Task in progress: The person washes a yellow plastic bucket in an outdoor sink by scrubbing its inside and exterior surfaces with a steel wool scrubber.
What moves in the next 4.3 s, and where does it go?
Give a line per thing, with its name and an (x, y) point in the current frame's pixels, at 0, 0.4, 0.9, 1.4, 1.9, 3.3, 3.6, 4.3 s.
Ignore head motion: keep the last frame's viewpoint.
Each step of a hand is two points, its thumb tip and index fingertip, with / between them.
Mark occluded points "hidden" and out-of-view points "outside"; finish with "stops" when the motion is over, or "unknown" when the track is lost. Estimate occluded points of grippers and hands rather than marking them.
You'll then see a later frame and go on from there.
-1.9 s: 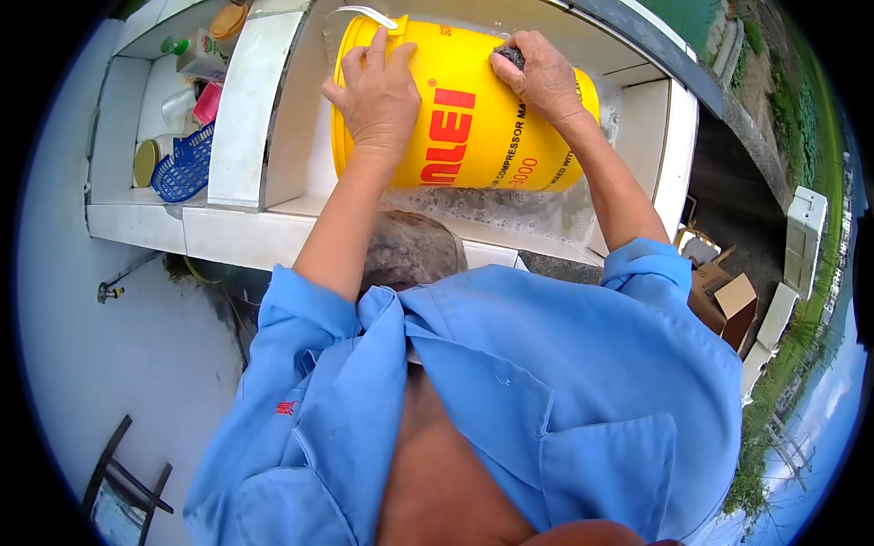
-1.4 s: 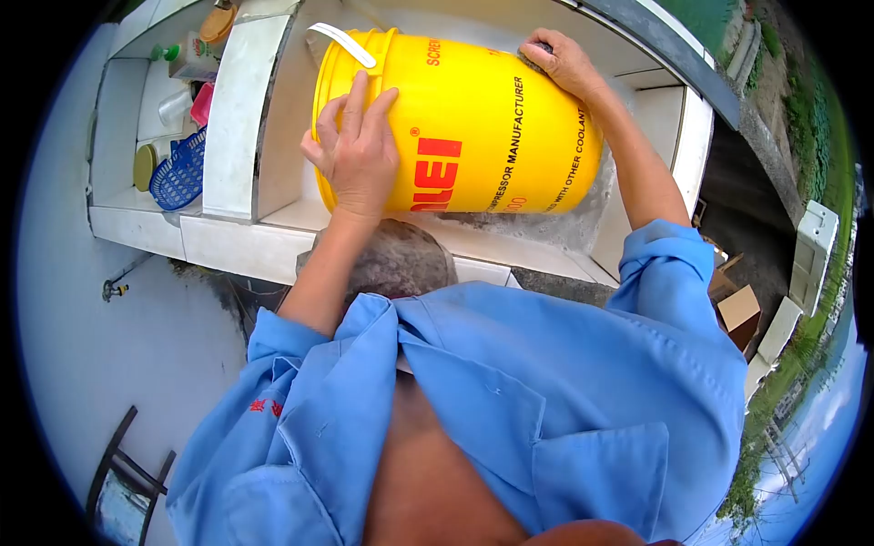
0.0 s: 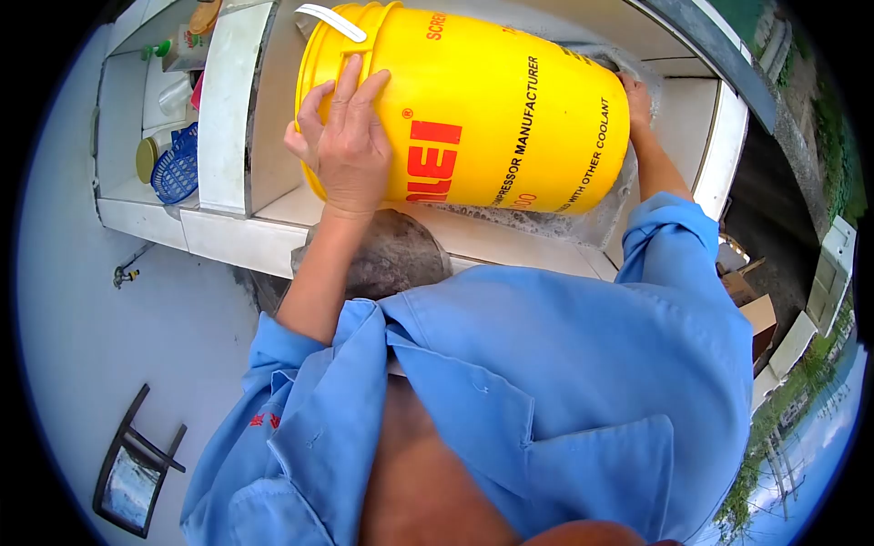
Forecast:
yellow plastic bucket: (464, 112) (468, 100) (466, 103) (457, 135) (457, 160) (335, 224) (429, 207) (430, 178)
steel wool scrubber: (619, 79) (593, 195) (602, 49) (597, 155) (610, 117) (354, 356) (339, 86) (523, 132)
left hand: (363, 102)/(380, 73) (381, 39)/(391, 16) (370, 77)/(386, 48) (372, 125)/(387, 95) (376, 130)/(390, 104) (394, 172)/(410, 143) (269, 306)/(259, 293) unknown
right hand: (606, 79)/(616, 72) (580, 196)/(587, 181) (598, 32)/(600, 34) (594, 142)/(606, 143) (607, 103)/(614, 105) (376, 377)/(353, 329) (341, 80)/(365, 76) (515, 78)/(511, 82)

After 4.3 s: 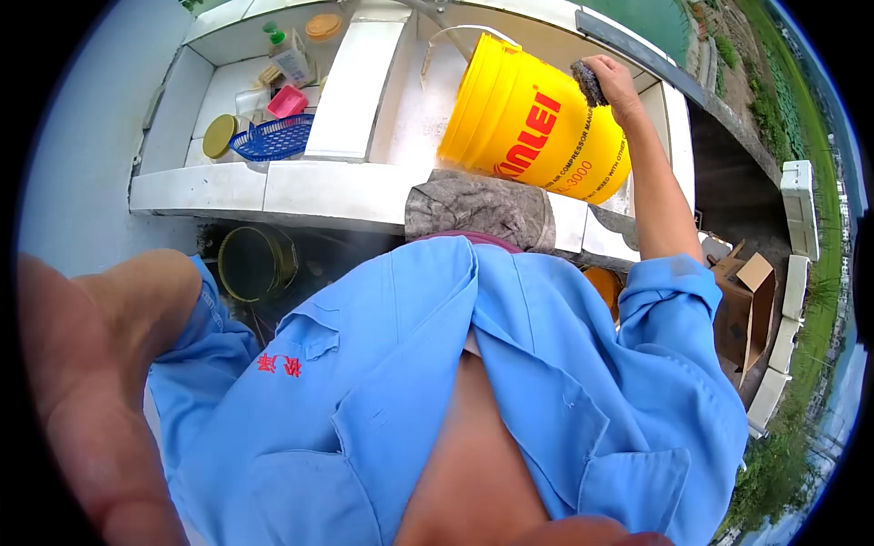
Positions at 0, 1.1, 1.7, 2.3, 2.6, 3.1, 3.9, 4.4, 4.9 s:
yellow plastic bucket: (535, 123) (539, 119) (540, 112) (544, 110) (545, 124) (549, 116) (552, 125) (553, 125) (544, 121)
steel wool scrubber: (589, 83) (580, 87) (501, 87) (519, 109) (523, 60) (531, 97) (581, 94) (600, 116) (488, 46)
right hand: (585, 55)/(579, 62) (579, 61)/(573, 67) (499, 83)/(505, 74) (518, 98)/(525, 90) (528, 51)/(532, 54) (529, 95)/(533, 89) (583, 86)/(586, 88) (602, 105)/(607, 106) (489, 40)/(492, 38)

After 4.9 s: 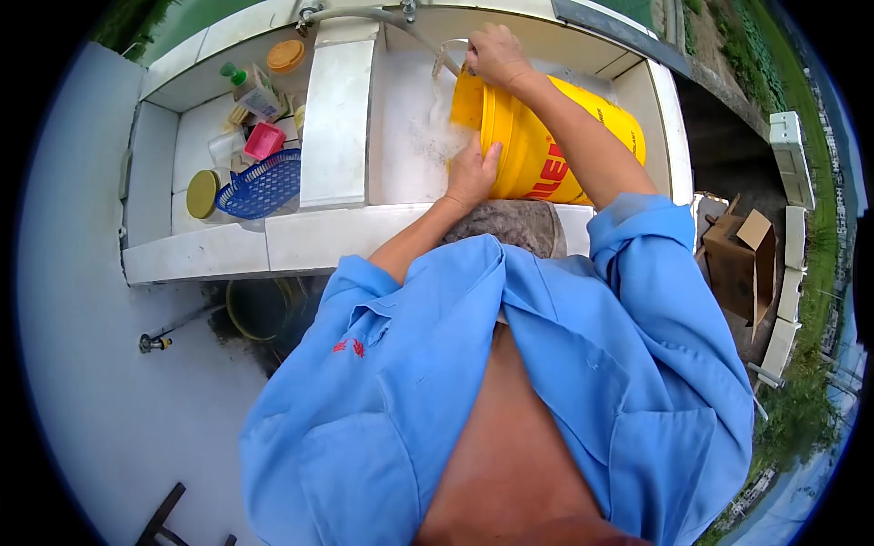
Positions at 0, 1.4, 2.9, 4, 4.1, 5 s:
steel wool scrubber: (471, 60) (484, 119) (493, 40) (504, 69) (546, 84) (451, 63)
left hand: (498, 143)/(489, 138) (502, 144)/(493, 135) (460, 47)/(467, 39) (443, 58)/(450, 58) (444, 60)/(452, 60) (449, 62)/(454, 63)
right hand: (471, 54)/(474, 51) (478, 109)/(489, 104) (482, 33)/(490, 27) (493, 52)/(504, 52) (528, 66)/(539, 71) (456, 42)/(466, 40)

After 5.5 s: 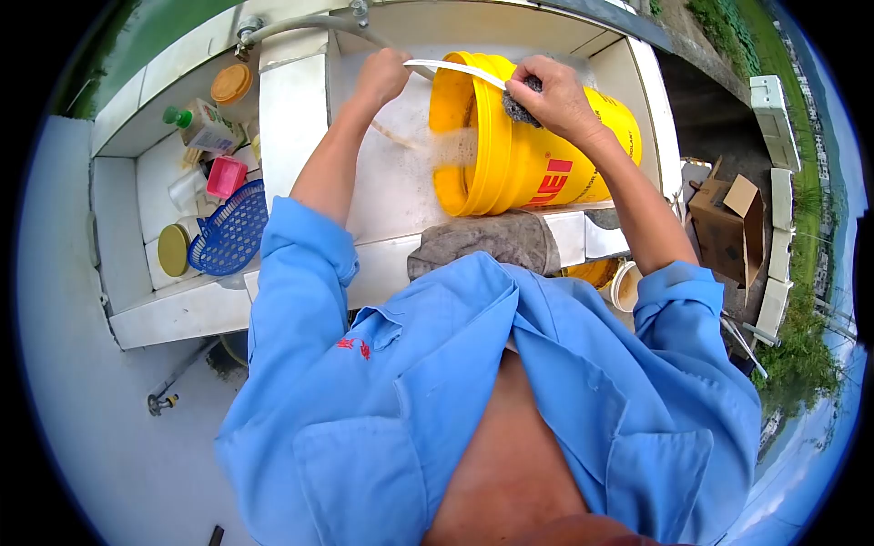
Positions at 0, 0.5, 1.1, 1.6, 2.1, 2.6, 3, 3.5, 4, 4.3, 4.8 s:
yellow plastic bucket: (533, 139) (530, 137) (531, 140) (536, 141) (527, 143) (532, 146) (547, 141) (550, 140) (545, 125) (539, 112) (486, 82)
steel wool scrubber: (523, 102) (529, 105) (489, 103) (419, 100) (556, 104) (437, 136) (527, 54) (509, 95) (498, 103) (573, 26) (588, 169)
left hand: (407, 63)/(413, 62) (392, 68)/(400, 64) (395, 68)/(398, 67) (402, 68)/(409, 63) (387, 128)/(383, 128) (434, 177)/(426, 178) (491, 188)/(478, 171) (526, 164)/(496, 136) (523, 152)/(497, 126) (481, 103)/(450, 82) (434, 127)/(396, 113)
right hand: (507, 79)/(515, 79) (516, 85)/(522, 85) (494, 79)/(499, 77) (423, 70)/(434, 66) (548, 81)/(552, 81) (424, 126)/(424, 111) (520, 32)/(529, 31) (522, 99)/(498, 81) (508, 102)/(487, 85) (570, 5)/outside (584, 155)/(593, 143)

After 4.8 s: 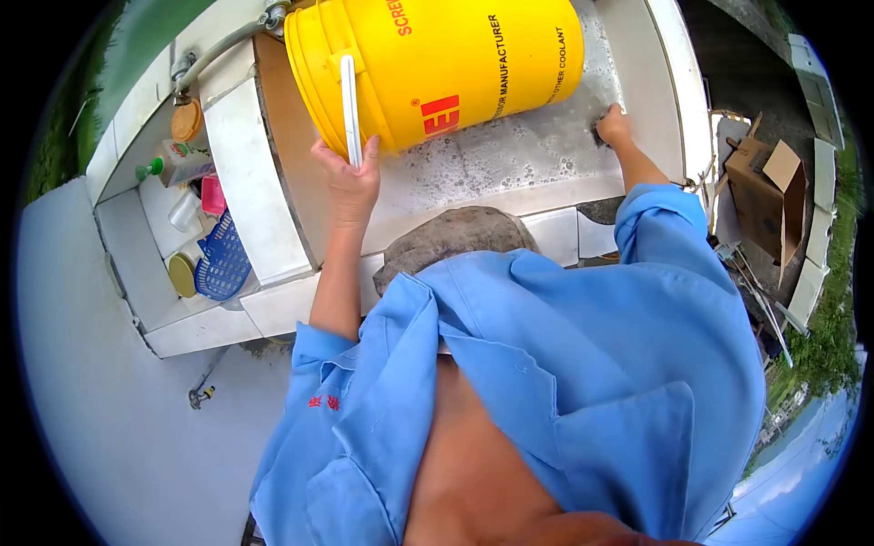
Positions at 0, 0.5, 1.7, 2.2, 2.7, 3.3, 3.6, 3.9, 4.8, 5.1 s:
yellow plastic bucket: (434, 63) (419, 49) (418, 69) (424, 63) (439, 56) (423, 67) (413, 69) (418, 69) (444, 67) (442, 74)
steel wool scrubber: (599, 132) (409, 113) (300, 17) (556, 88) (541, 143) (339, 0) (389, 83) outside (436, 26) (535, 28)
left hand: (378, 133)/(333, 127) (387, 131)/(345, 129) (401, 160)/(363, 154) (398, 160)/(360, 152) (398, 163)/(361, 155) (400, 155)/(364, 150) (401, 154)/(365, 149) (403, 159)/(370, 153) (402, 154)/(360, 145) (405, 152)/(362, 141)
right hand: (594, 116)/(605, 101) (414, 127)/(385, 103) (295, 16)/(298, 10) (551, 79)/(553, 69) (540, 146)/(537, 131) (334, 15)/outside (388, 89)/(372, 66) outside (446, 29)/(452, 5) (519, 31)/(537, 17)

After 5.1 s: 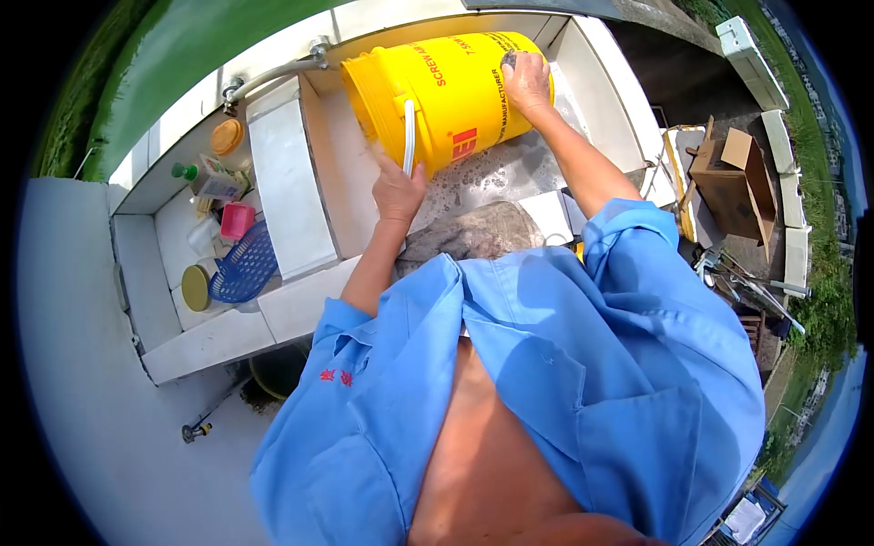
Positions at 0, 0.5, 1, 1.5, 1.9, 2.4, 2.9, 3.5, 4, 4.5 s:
yellow plastic bucket: (448, 98) (453, 92) (463, 90) (464, 102) (462, 104) (459, 96) (466, 102) (469, 101) (479, 108) (485, 113)
steel wool scrubber: (509, 63) (553, 75) (520, 159) (439, 84) (527, 102) (520, 39) (522, 38) (517, 52) (539, 64) (558, 76)
left hand: (421, 162)/(386, 153) (420, 161)/(386, 152) (423, 98)/(363, 82) (404, 85)/(369, 71) (404, 81)/(368, 69) (395, 67)/(362, 62) (405, 83)/(368, 76) (423, 120)/(394, 100) (439, 149)/(409, 126) (441, 148)/(409, 127)
right hand: (499, 66)/(509, 55) (552, 71)/(560, 64) (528, 170)/(523, 163) (453, 85)/(450, 64) (533, 113)/(525, 99) (526, 43)/(520, 34) (529, 39)/(522, 30) (518, 48)/(508, 46) (549, 126)/(547, 115) (543, 48)/(541, 64)

